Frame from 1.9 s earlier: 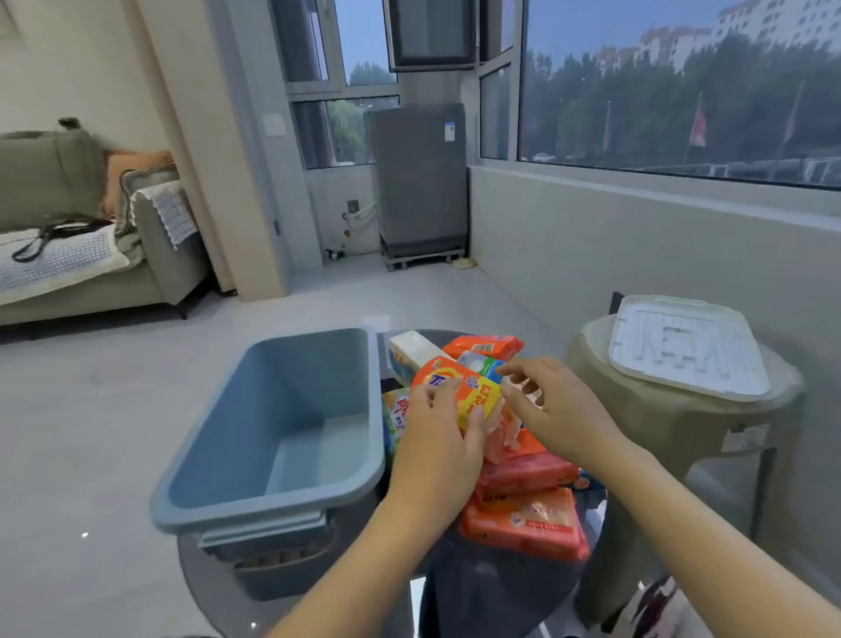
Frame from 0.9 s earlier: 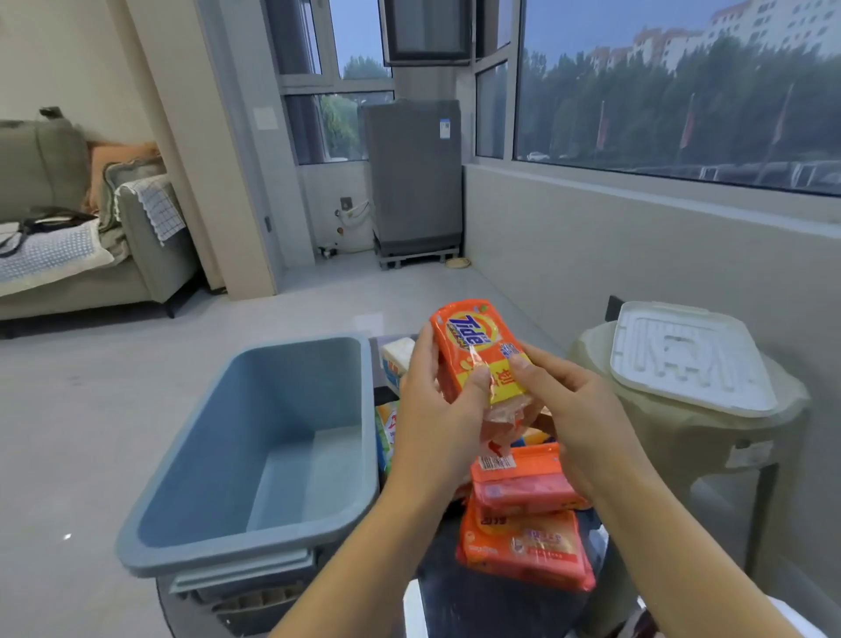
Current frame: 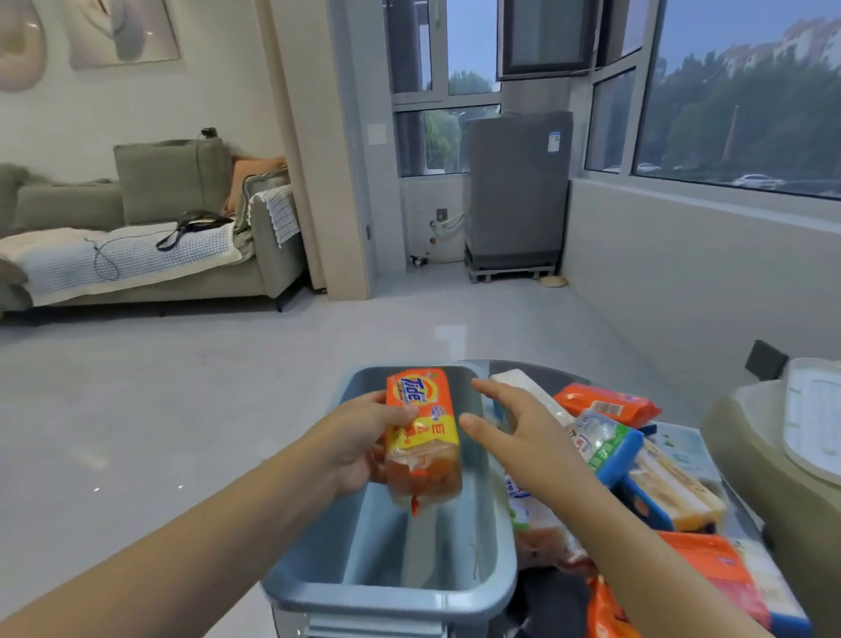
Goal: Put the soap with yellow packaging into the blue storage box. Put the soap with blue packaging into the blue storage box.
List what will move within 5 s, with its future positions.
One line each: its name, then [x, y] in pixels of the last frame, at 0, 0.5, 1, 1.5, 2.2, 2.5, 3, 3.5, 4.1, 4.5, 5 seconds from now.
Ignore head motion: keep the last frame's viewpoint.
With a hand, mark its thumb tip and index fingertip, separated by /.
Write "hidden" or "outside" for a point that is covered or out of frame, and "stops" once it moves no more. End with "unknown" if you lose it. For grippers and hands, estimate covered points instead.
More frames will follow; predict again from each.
orange and yellow Tide soap pack: [422, 434] [450, 475] [452, 475] [443, 466] stops
blue and green wrapped amber soap pack: [532, 520] [532, 520] [532, 520] [532, 520] [542, 502] [533, 502] [542, 509] [594, 443] [537, 377] [429, 432] [432, 524]
left hand: [420, 415]/[426, 402] [448, 457]/[448, 459] [460, 441]/[451, 460] [503, 393]/[517, 382] [565, 442]/[540, 431] [539, 456]/[522, 442] [533, 453]/[537, 448] [570, 371]/[569, 367] [502, 326]/[501, 357] [416, 380]/[427, 404] [425, 480]/[438, 511]
right hand: [462, 412]/[470, 372] [473, 424]/[493, 378] [475, 422]/[493, 376] [563, 421]/[547, 400] [557, 498]/[573, 512] [535, 499]/[552, 519] [543, 494]/[570, 519] [609, 428]/[626, 445] [583, 385]/[571, 390] [488, 443]/[490, 416] [466, 465]/[475, 414]

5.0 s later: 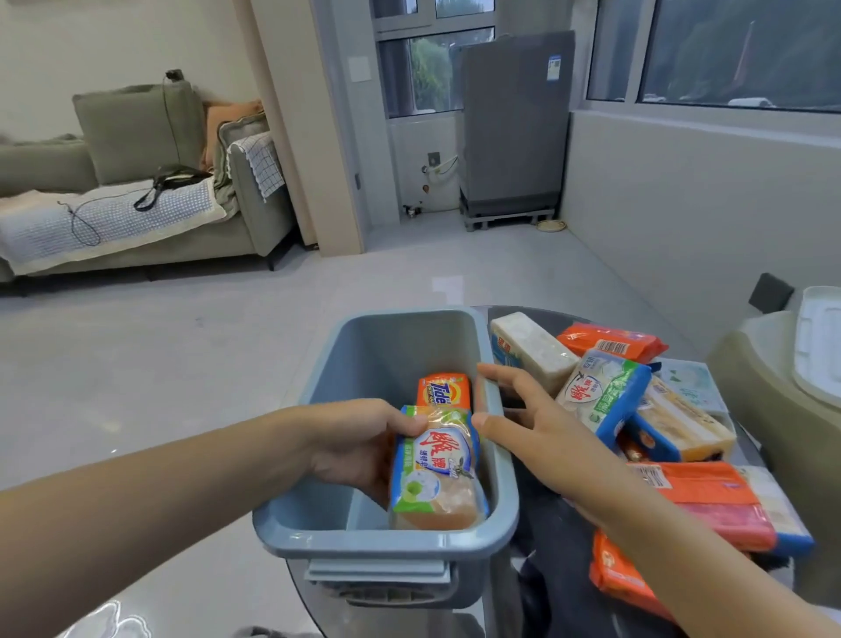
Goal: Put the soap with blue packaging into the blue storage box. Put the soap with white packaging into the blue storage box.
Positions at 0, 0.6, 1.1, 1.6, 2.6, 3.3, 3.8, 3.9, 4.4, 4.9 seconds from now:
blue and green wrapped amber soap pack: [438, 470] [452, 497] [447, 487] stops
white soap pack: [531, 350] [531, 350] [531, 350] [531, 350] [531, 351] [465, 283] [382, 382] [383, 390] [388, 432] [378, 432]
left hand: [429, 427]/[443, 456] [447, 476]/[453, 484] [451, 420]/[459, 433] [484, 325]/[487, 311] [484, 303]/[482, 297] [402, 266]/[422, 265] [349, 355]/[351, 327] [342, 359]/[340, 328] [333, 360]/[330, 330] [334, 360]/[331, 329]
right hand: [471, 410]/[479, 358] [473, 411]/[481, 354] [479, 404]/[482, 352] [539, 359]/[529, 333] [526, 326]/[535, 305] [460, 238]/[475, 207] [380, 334]/[402, 317] [378, 352]/[403, 331] [354, 410]/[398, 371] [376, 415]/[395, 405]

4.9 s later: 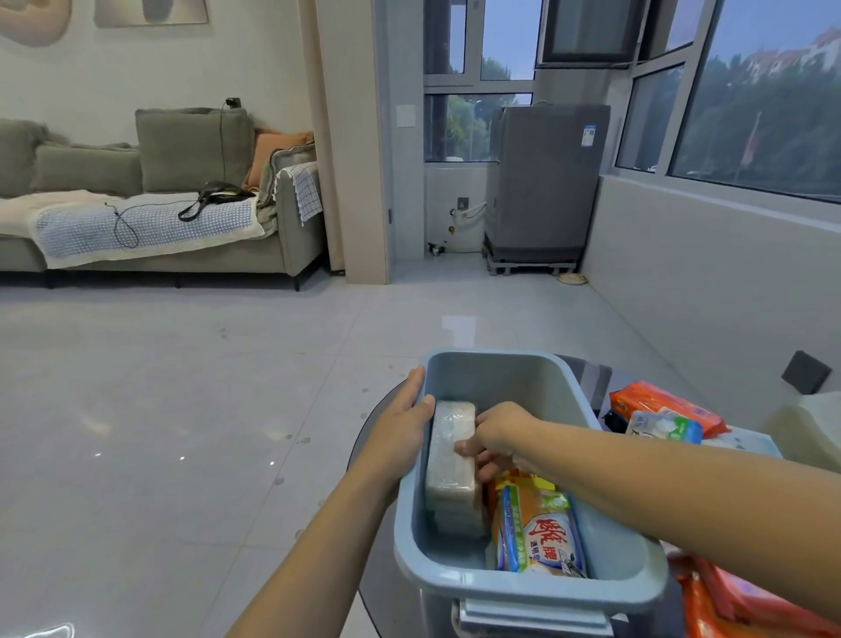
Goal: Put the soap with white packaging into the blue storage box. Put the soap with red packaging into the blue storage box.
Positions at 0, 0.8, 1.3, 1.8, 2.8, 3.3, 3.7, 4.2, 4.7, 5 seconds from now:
white soap pack: [453, 467] [463, 436] stops
red-orange and pink soap bar with barcode: [756, 599] [756, 599] [756, 599] [756, 599] [748, 582] [747, 580] [758, 483] [676, 384] [664, 397] [701, 349]
red-orange soap bar with barcode: [665, 405] [665, 405] [665, 405] [665, 405] [665, 405] [665, 405] [665, 405] [665, 405] [657, 420] [700, 387]
white soap bar with green and blue wrapper: [664, 428] [664, 428] [664, 428] [659, 459] [685, 484] [690, 487] [678, 482] stops
left hand: [428, 390]/[420, 359] [496, 375]/[494, 348] [642, 388]/[646, 382] [675, 433]/[639, 427] [716, 489]/[655, 456] [725, 483]/[665, 453] [722, 409]/[702, 441] [652, 368]/[632, 373] [665, 383]/[634, 386] [700, 330]/[660, 326]
right hand: [454, 449]/[466, 441] [550, 377]/[535, 362] [700, 425]/[689, 412] [714, 446]/[695, 432] [769, 550]/[773, 491] [779, 557]/[781, 528] [827, 471]/[783, 468] [716, 372]/[708, 397] [705, 384]/[692, 411] [743, 346]/[734, 362]

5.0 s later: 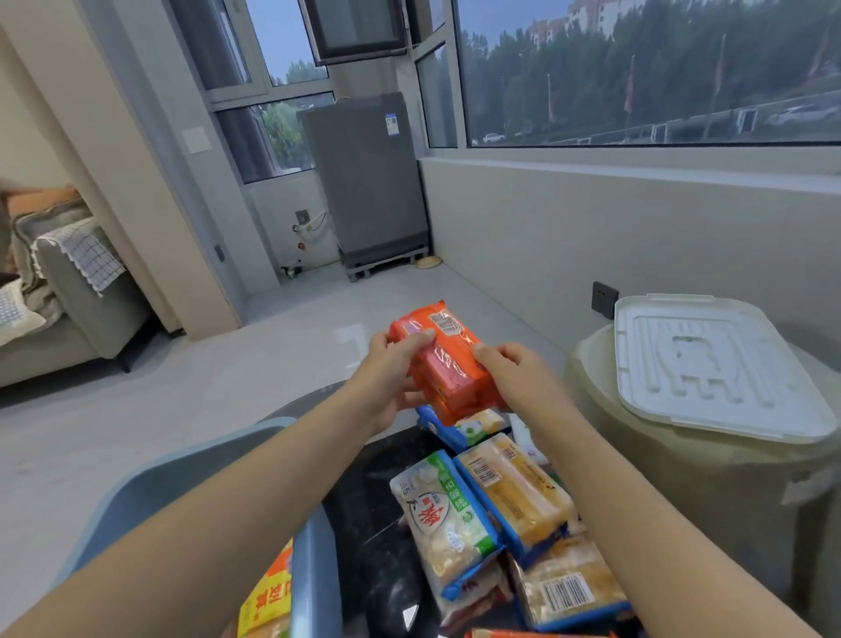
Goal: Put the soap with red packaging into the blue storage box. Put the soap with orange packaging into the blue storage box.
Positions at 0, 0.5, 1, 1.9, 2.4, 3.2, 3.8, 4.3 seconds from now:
red-orange and pink soap bar with barcode: [444, 353] [252, 481] outside outside outside outside outside outside
red-orange soap bar with barcode: [453, 395] [280, 559] outside hidden hidden hidden hidden hidden
left hand: [436, 333]/[413, 334] [219, 431]/[244, 426] [40, 573]/outside outside/[37, 592] outside/[32, 592] outside/[66, 597] outside/[18, 594] [297, 631]/[302, 561]
right hand: [474, 340]/[474, 357] [257, 452]/[273, 449] [78, 623]/[134, 635] outside outside outside outside/[140, 626] [363, 603]/[351, 589]

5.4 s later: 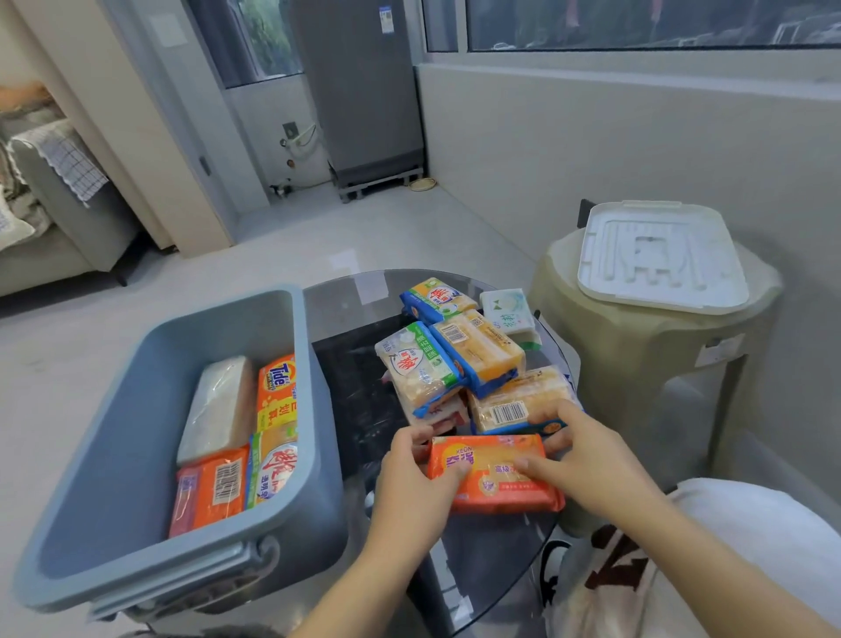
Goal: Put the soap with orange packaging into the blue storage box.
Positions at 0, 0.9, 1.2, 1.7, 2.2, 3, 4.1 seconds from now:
orange soap bar with purple logo: [495, 474] [450, 336] [456, 333] [477, 338] [490, 289] [272, 292] [272, 358]
yellow soap bar with blue-edged wrapper: [478, 350] [478, 350] [478, 350] [488, 377] [486, 340] [271, 379] [284, 412]
left hand: [465, 458]/[439, 424] [420, 314]/[402, 302] [430, 309]/[415, 289] [442, 302]/[426, 294] [477, 270]/[479, 261] [247, 268]/[258, 256] [253, 340]/[267, 354]
right hand: [511, 461]/[525, 423] [470, 320]/[488, 302] [464, 317]/[492, 322] [466, 314]/[481, 324] [493, 275]/[489, 291] [281, 258]/[281, 282] [277, 339]/[295, 295]

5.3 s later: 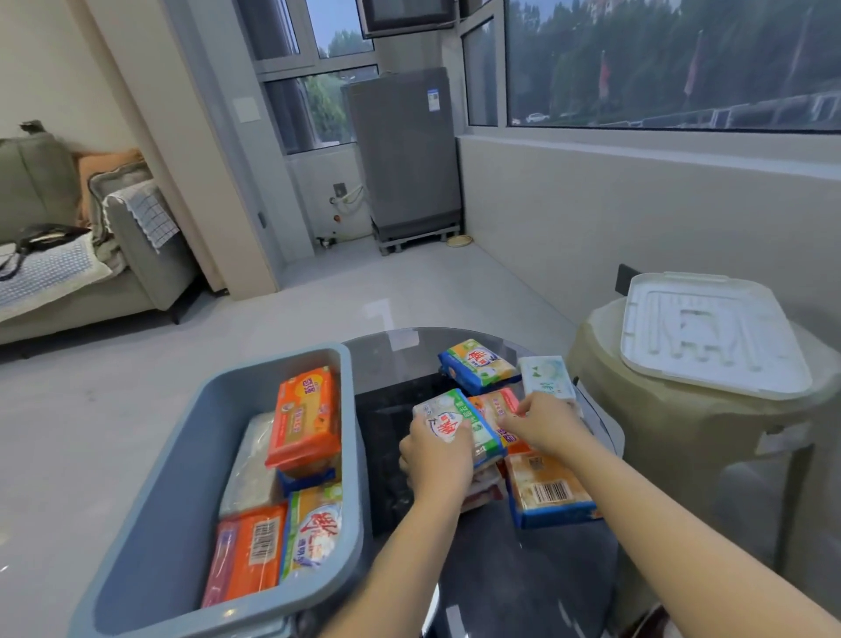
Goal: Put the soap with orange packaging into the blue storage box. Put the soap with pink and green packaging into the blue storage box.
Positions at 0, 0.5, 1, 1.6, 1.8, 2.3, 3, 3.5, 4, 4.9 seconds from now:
white soap bar with green and blue wrapper: [459, 426] [450, 430] [453, 438] [470, 472] [481, 474] [430, 470] [304, 560] hidden hidden hidden
orange soap bar with crimped wrapper: [501, 417] [498, 418] [507, 383] [451, 423] [459, 421] [413, 387] [272, 494] [306, 508] [296, 515] [296, 515]
left hand: [462, 420]/[421, 407] [460, 427]/[439, 426] [448, 435]/[438, 428] [449, 413]/[445, 420] [455, 410]/[446, 414] [412, 360]/[399, 362] [280, 471]/[296, 471] [321, 492]/[311, 502] [289, 446]/[303, 428] [478, 418]/[455, 402]
right hand: [498, 418]/[515, 418] [489, 416]/[519, 419] [510, 361]/[512, 373] [463, 398]/[462, 409] [473, 399]/[473, 399] [433, 356]/[433, 345] [320, 445]/[318, 422] [311, 485]/[312, 434] [329, 473]/[325, 426] [533, 392]/[558, 378]

